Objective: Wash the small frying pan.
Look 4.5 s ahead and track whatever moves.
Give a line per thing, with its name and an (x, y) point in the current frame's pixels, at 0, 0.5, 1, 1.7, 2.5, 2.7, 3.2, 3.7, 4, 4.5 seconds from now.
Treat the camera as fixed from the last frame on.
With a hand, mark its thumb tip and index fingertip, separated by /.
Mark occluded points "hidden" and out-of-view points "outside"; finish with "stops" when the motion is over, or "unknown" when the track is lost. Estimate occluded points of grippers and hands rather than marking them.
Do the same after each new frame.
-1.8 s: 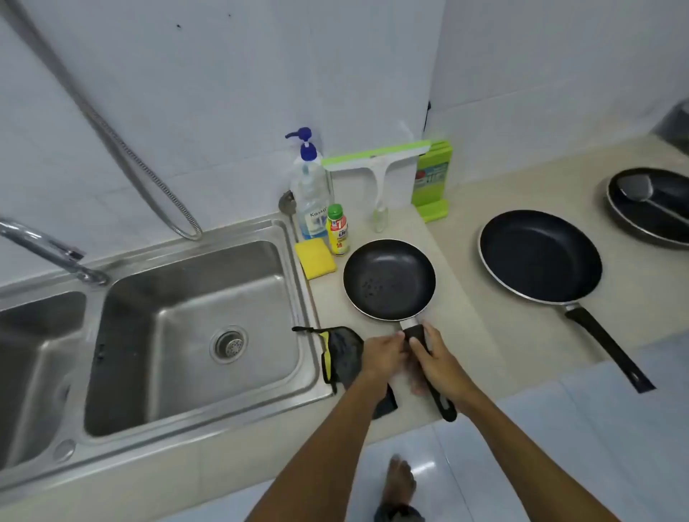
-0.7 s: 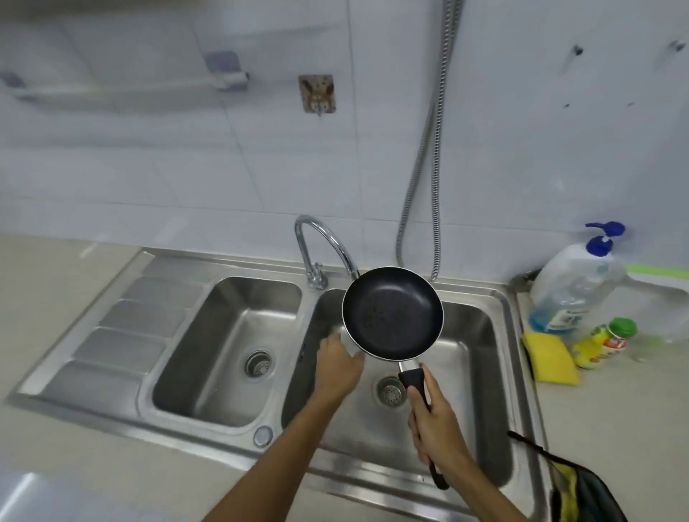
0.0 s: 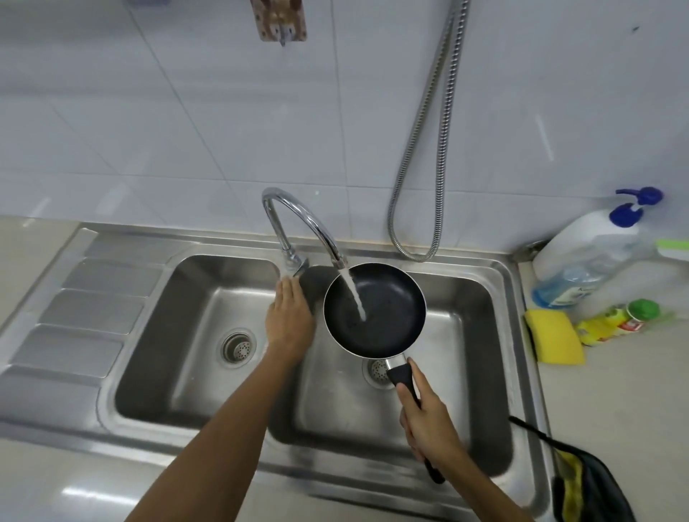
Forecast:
small black frying pan: (375, 311) (376, 317) (372, 314) (362, 313) (384, 308) (391, 309) (393, 318) stops
yellow sponge: (554, 337) (554, 337) (554, 337) (554, 337) (547, 335) (537, 345) (375, 310) (381, 298) (373, 332) (391, 332)
left hand: (299, 308)/(290, 279) (298, 310)/(296, 298) (302, 264)/(298, 248) (395, 362)/(408, 391) (392, 369)/(394, 389) (395, 370)/(393, 395) (392, 380)/(382, 405) (390, 382)/(381, 401) (386, 381)/(377, 398) (385, 381)/(372, 400)
right hand: (401, 383)/(407, 352) (403, 388)/(408, 357) (398, 385)/(403, 355) (401, 380)/(386, 365) (539, 374)/(553, 368) (542, 373)/(557, 371) (396, 336)/(385, 327) (397, 311)/(387, 309) (392, 350)/(381, 348) (413, 357)/(403, 354)

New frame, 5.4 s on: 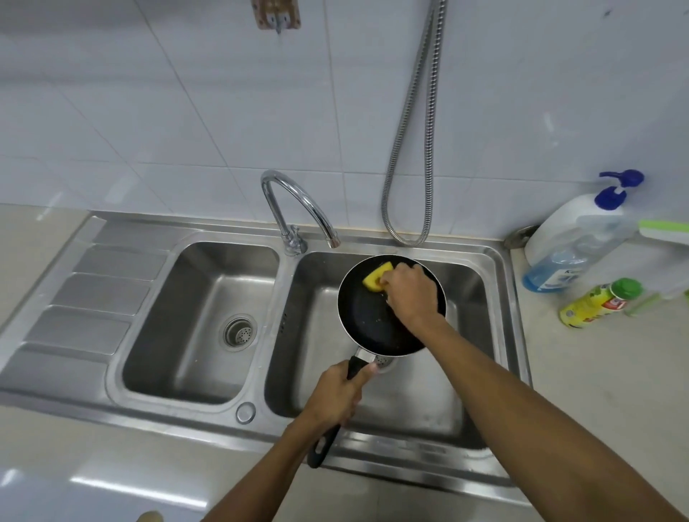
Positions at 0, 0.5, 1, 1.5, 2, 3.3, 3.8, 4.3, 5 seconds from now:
small black frying pan: (390, 306) (397, 304) (371, 298) (373, 310) (389, 296) (346, 305) (365, 306) (409, 307) (387, 293)
yellow sponge: (378, 277) (364, 303) (446, 296) (423, 306) (385, 321) (430, 314) (460, 298) (532, 313) (537, 325)
left hand: (377, 362)/(361, 379) (381, 360)/(365, 374) (349, 360)/(338, 336) (354, 368)/(347, 371) (367, 357)/(359, 384) (339, 367)/(331, 395) (363, 370)/(354, 397) (420, 373)/(411, 400) (400, 337)/(410, 358)
right hand: (393, 289)/(385, 283) (366, 306)/(361, 304) (443, 290)/(445, 290) (424, 314)/(425, 301) (400, 325)/(388, 317) (438, 302)/(429, 311) (452, 288)/(460, 296) (507, 327)/(535, 313) (416, 351)/(413, 350)

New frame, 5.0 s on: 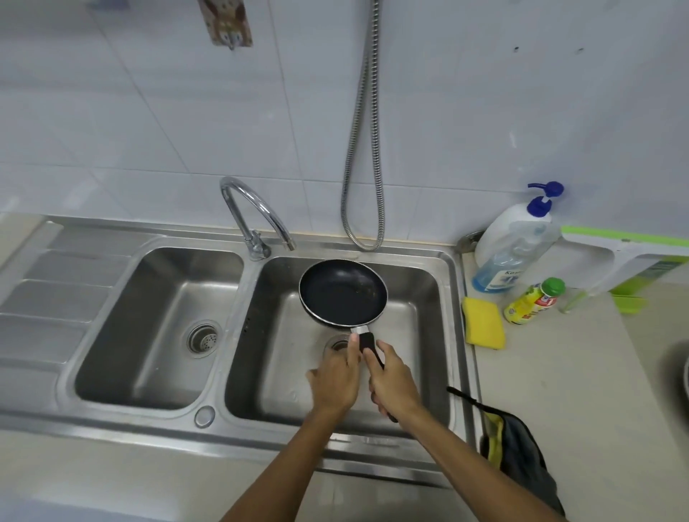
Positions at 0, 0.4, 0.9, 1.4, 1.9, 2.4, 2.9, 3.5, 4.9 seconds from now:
small black frying pan: (343, 294) (317, 292) (316, 296) (324, 295) (306, 297) (316, 291) (331, 290) (334, 302) (357, 297)
chrome faucet lever: (257, 243) (256, 249) (254, 259) stops
left hand: (354, 335)/(365, 356) (271, 255)/(267, 227) (253, 309)/(257, 279) (328, 352)/(334, 361) (340, 359)/(340, 363) (345, 353)/(343, 356) (369, 351)/(368, 354) (371, 363)/(369, 367) (264, 300)/(271, 313)
right hand: (369, 349)/(368, 348) (345, 365)/(350, 342) (343, 368)/(346, 347) (349, 366)/(353, 347) (340, 366)/(339, 348) (344, 361)/(344, 340) (367, 359)/(367, 337) (369, 373)/(370, 349) (397, 383)/(400, 340)

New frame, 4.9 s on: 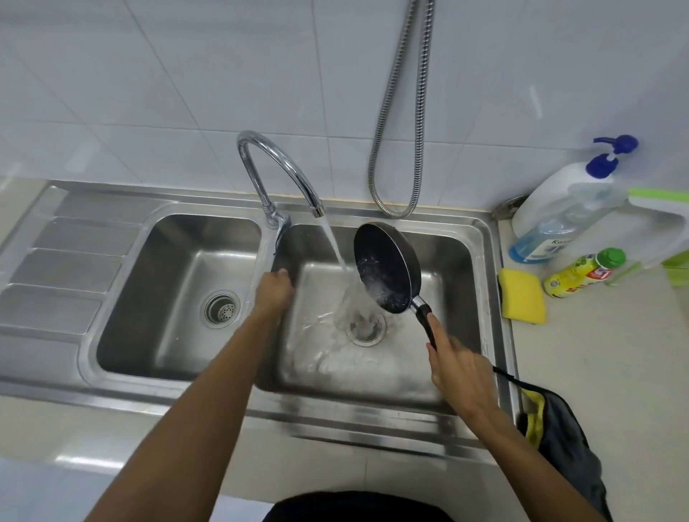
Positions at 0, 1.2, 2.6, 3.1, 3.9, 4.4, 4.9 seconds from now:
small black frying pan: (386, 268) (387, 269) (470, 306) (442, 287) (425, 253) (448, 294) (468, 309)
dark grey and yellow cloth: (563, 440) (563, 440) (424, 298) (402, 256) (489, 232) (411, 279) (501, 281)
left hand: (285, 271)/(293, 284) (407, 327)/(431, 356) (434, 402)/(421, 412) (408, 379)/(397, 387) (385, 330)/(374, 343) (392, 356)/(384, 334) (403, 362)/(391, 337)
right hand: (430, 359)/(434, 315) (410, 348)/(415, 333) (411, 321)/(413, 282) (390, 273)/(397, 241) (520, 244)/(501, 227) (393, 317)/(394, 289) (519, 256)/(501, 261)

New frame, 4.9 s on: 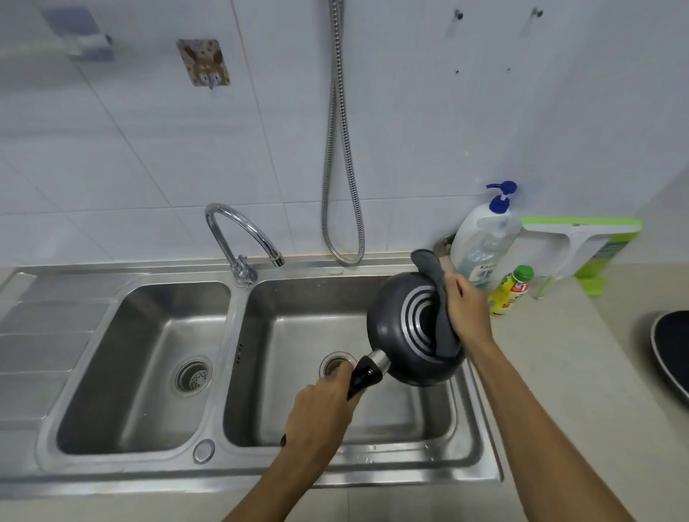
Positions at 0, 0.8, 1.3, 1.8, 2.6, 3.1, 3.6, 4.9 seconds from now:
small black frying pan: (415, 328) (402, 308) (412, 297) (410, 294) (390, 299) (394, 302) (396, 303) (423, 308)
dark grey and yellow cloth: (439, 301) (386, 281) (376, 281) (397, 271) (386, 316) (399, 317) (381, 305) (484, 413)
left hand: (366, 386)/(354, 365) (375, 389)/(374, 410) (386, 385)/(378, 413) (383, 375)/(374, 396) (368, 377)/(359, 405) (367, 381)/(371, 390) (381, 388)/(389, 376) (495, 392)/(507, 417)
right hand: (448, 279)/(436, 286) (369, 302)/(370, 282) (379, 295)/(381, 260) (400, 299)/(401, 257) (392, 349)/(372, 308) (377, 341)/(386, 311) (369, 323)/(365, 296) (518, 418)/(507, 400)

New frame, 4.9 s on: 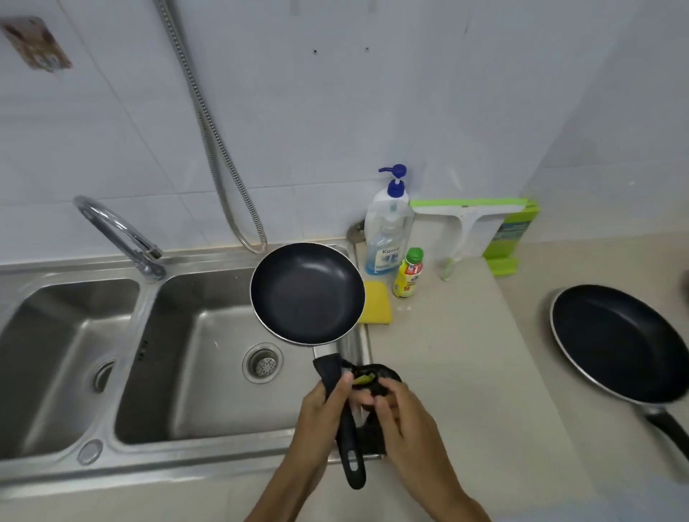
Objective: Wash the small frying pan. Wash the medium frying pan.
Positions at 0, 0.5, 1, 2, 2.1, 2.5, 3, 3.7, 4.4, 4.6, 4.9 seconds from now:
small black frying pan: (308, 295) (433, 328) (471, 346) (455, 349) (455, 349) (455, 349) (453, 356) stops
medium black frying pan: (621, 344) (621, 344) (621, 344) (621, 344) (621, 344) (621, 344) (621, 344) (633, 338) (659, 309) (516, 304) (310, 352)
dark grey and yellow cloth: (372, 394) (385, 410) stops
left hand: (351, 373)/(362, 397) (503, 436)/(506, 455) (520, 440)/(529, 465) (504, 435)/(512, 467) (504, 435)/(510, 469) (500, 432)/(508, 467) (600, 432)/(563, 390) (666, 423)/(680, 431) outside (570, 472)/(572, 461) (368, 500)/(373, 498)
right hand: (378, 396)/(371, 380) (494, 460)/(480, 428) (523, 464)/(507, 433) (509, 463)/(489, 436) (507, 461)/(485, 438) (503, 460)/(485, 443) (598, 448)/(601, 422) (682, 431)/(670, 413) outside (576, 492)/(570, 438) (362, 503)/(361, 451)

